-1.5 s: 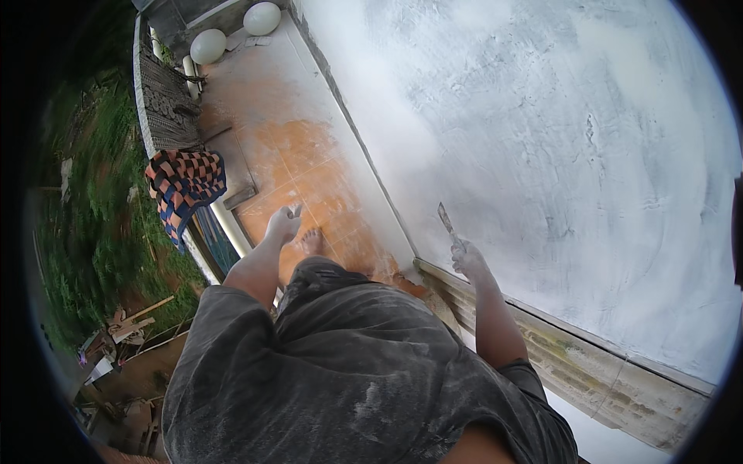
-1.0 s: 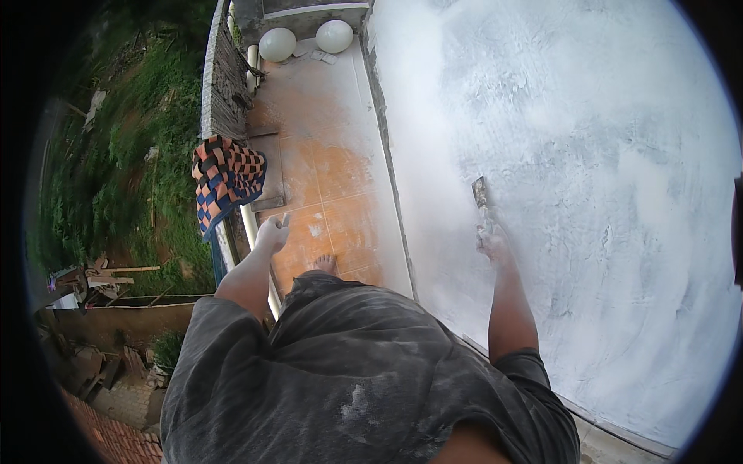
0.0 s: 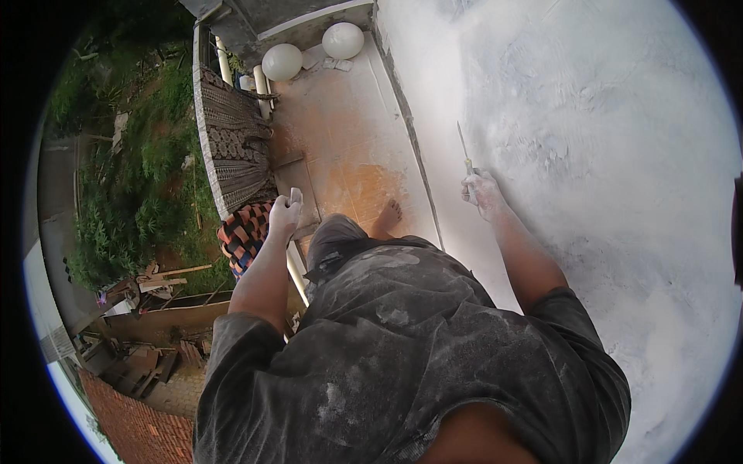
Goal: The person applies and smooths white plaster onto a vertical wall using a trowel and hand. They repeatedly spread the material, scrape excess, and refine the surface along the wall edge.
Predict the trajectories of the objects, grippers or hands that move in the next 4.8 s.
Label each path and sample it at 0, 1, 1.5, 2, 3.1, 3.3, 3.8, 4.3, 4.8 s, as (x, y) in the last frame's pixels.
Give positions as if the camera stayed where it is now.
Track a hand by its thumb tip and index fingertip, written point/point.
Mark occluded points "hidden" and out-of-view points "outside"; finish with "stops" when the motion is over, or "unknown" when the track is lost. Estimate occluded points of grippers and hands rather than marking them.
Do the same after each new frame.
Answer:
metal putty knife: (466, 155) (418, 15) (430, 128) (437, 76) outside hidden hidden hidden hidden
folded piece of sandpaper: (296, 197) (255, 70) (281, 92) outside hidden outside outside outside hidden
left hand: (295, 205)/(291, 207) (260, 65)/(248, 80) (281, 95)/(279, 100) outside unknown
right hand: (464, 174)/(465, 172) (399, 26)/(404, 34) (430, 141)/(438, 147) (435, 93)/(440, 97) outside outside unknown

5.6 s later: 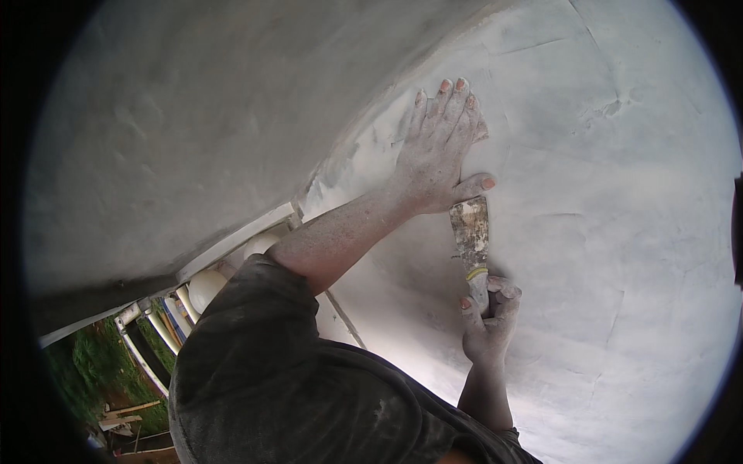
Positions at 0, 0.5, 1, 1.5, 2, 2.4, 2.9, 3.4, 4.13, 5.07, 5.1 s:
metal putty knife: (474, 253) (534, 272) (541, 274) (540, 271) (535, 269) (525, 268) (513, 263) (506, 261) (516, 257) (537, 270) (543, 276)
folded piece of sandpaper: (478, 128) (469, 143) (451, 230) (425, 251) (398, 218) (398, 209) (423, 179) (459, 193) (645, 40) (557, 92) (540, 113)
left hand: (472, 205)/(446, 131) (478, 203)/(452, 134) (466, 248)/(455, 198) (428, 260)/(429, 234) (390, 217)/(398, 204) (388, 187)/(392, 183) (429, 196)/(430, 150) (471, 194)/(463, 145) (612, 81)/(610, 17) (514, 188)/(504, 106) (513, 188)/(503, 105)
right hand: (462, 301)/(488, 281) (502, 315)/(538, 307) (502, 318)/(542, 309) (502, 316)/(546, 304) (500, 315)/(540, 301) (491, 309)/(533, 297) (486, 304)/(525, 291) (479, 301)/(515, 291) (490, 300)/(531, 288) (497, 310)/(550, 298) (503, 314)/(557, 304)

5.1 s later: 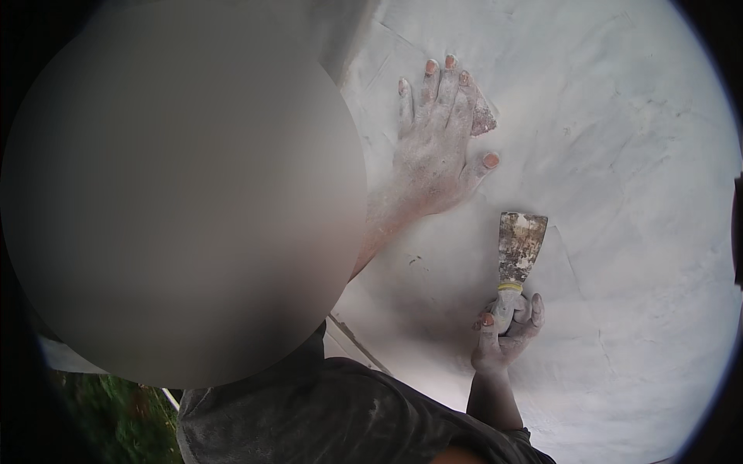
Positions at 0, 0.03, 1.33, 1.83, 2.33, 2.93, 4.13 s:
metal putty knife: (514, 269) (521, 274) (577, 283) (573, 255) (553, 259) (544, 260) (532, 254)
folded piece of sandpaper: (481, 111) (471, 135) (488, 219) (476, 258) (488, 272) (448, 207) (434, 260)
left hand: (468, 205)/(439, 140) (467, 205)/(438, 140) (481, 276)/(453, 228) (492, 289)/(461, 245) (510, 289)/(466, 247) (473, 219)/(421, 193) (436, 248)/(398, 240)
right hand: (484, 314)/(535, 292) (490, 315)/(543, 295) (533, 328)/(593, 312) (543, 314)/(601, 277) (537, 317)/(588, 264) (531, 312)/(579, 265) (523, 300)/(563, 261)

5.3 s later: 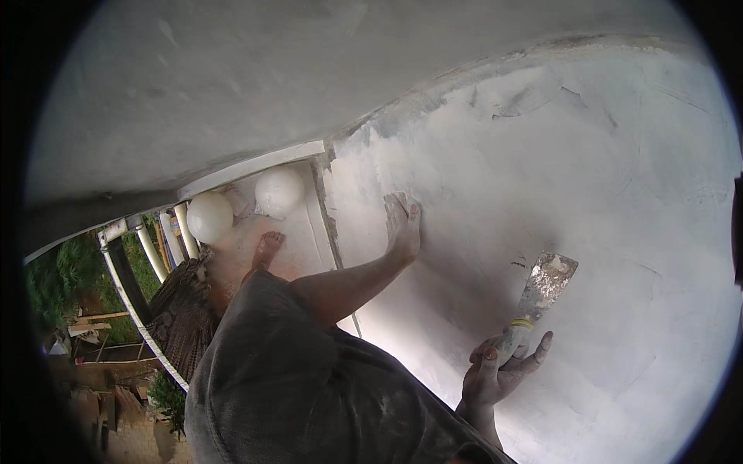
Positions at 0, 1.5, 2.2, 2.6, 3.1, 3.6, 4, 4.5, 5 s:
metal putty knife: (532, 307) (402, 248) (384, 206) (379, 201) (377, 199) (378, 190) (379, 191) (362, 279) (384, 294)
folded piece of sandpaper: (402, 205) (380, 229) (382, 203) (374, 197) (371, 190) (372, 180) (349, 230) (328, 280) (336, 231)
left hand: (413, 193)/(393, 184) (375, 212)/(373, 209) (385, 209)/(378, 180) (380, 203)/(380, 183) (381, 193)/(383, 176) (380, 184)/(379, 169) (380, 183)/(383, 170) (341, 263)/(339, 262) (344, 233)/(344, 221)
right hand: (493, 340)/(551, 325) (398, 280)/(404, 260) (376, 214)/(373, 207) (365, 218)/(371, 208) (364, 215)/(369, 200) (367, 205)/(372, 186) (367, 203)/(367, 188) (356, 298)/(366, 283) (375, 315)/(388, 297)

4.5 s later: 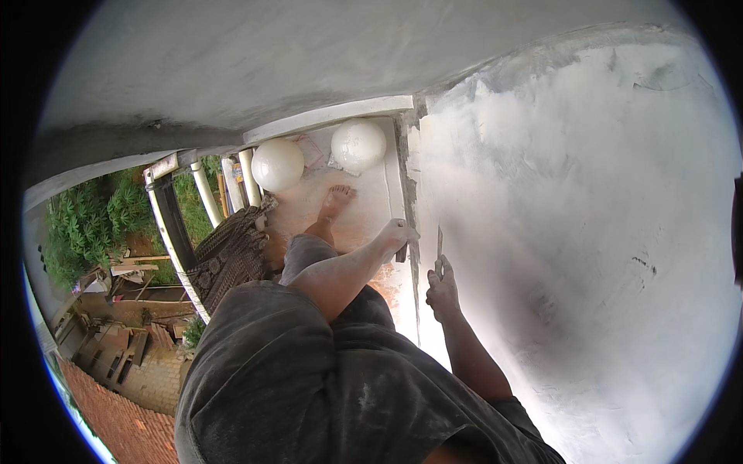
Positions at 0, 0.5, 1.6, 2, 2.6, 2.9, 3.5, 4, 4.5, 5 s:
metal putty knife: (439, 254) (458, 275) (489, 264) (488, 261) (487, 258) (488, 256) (489, 249) stops
folded piece of sandpaper: (402, 249) (419, 196) (511, 117) (512, 97) (496, 97) (499, 105) (490, 90) (478, 105) (488, 127) (495, 115)
left hand: (420, 233)/(418, 231) (428, 200)/(429, 187) (496, 129)/(499, 100) (503, 120)/(503, 88) (495, 116)/(496, 86) (496, 120)/(498, 91) (486, 109)/(487, 83) (470, 118)/(478, 100) (490, 124)/(496, 101) (489, 131)/(496, 109)
right hand: (430, 275)/(442, 259) (444, 296)/(462, 278) (465, 264)/(492, 266) (463, 263)/(490, 264) (462, 261)/(490, 261) (463, 258)/(491, 258) (465, 253)/(491, 253) stops

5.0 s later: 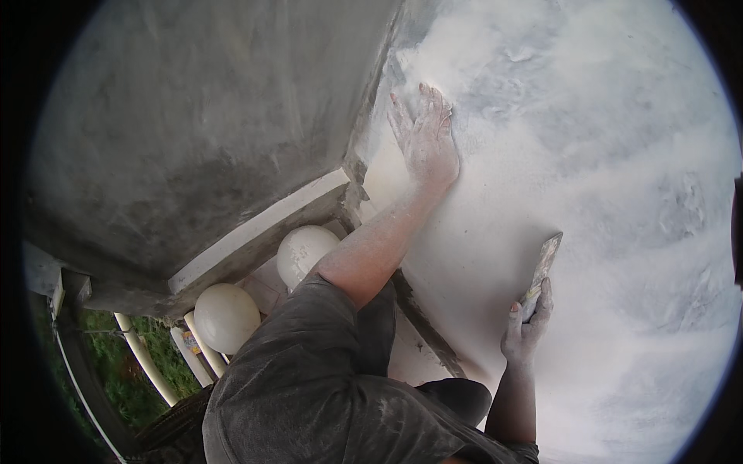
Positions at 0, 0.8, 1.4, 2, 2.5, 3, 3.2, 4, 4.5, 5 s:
metal putty knife: (539, 277) (553, 283) (564, 298) (510, 281) (508, 286) (508, 289) (510, 287) (511, 283) (513, 293) (509, 291)
folded piece of sandpaper: (441, 102) (429, 69) (431, 76) (431, 82) (432, 88) (429, 95) (431, 110) (409, 68) (413, 48) (414, 62)
left hand: (447, 124)/(437, 96) (439, 106)/(429, 81) (435, 94)/(422, 69) (432, 112)/(423, 86) (434, 115)/(426, 87) (428, 109)/(423, 82) (428, 109)/(423, 83) (414, 95)/(407, 73) (415, 67)/(411, 46) (411, 80)/(411, 58)
right hand: (514, 302)/(545, 280) (527, 307)/(562, 286) (536, 307)/(572, 303) (526, 295)/(534, 288) (518, 297)/(529, 291) stops

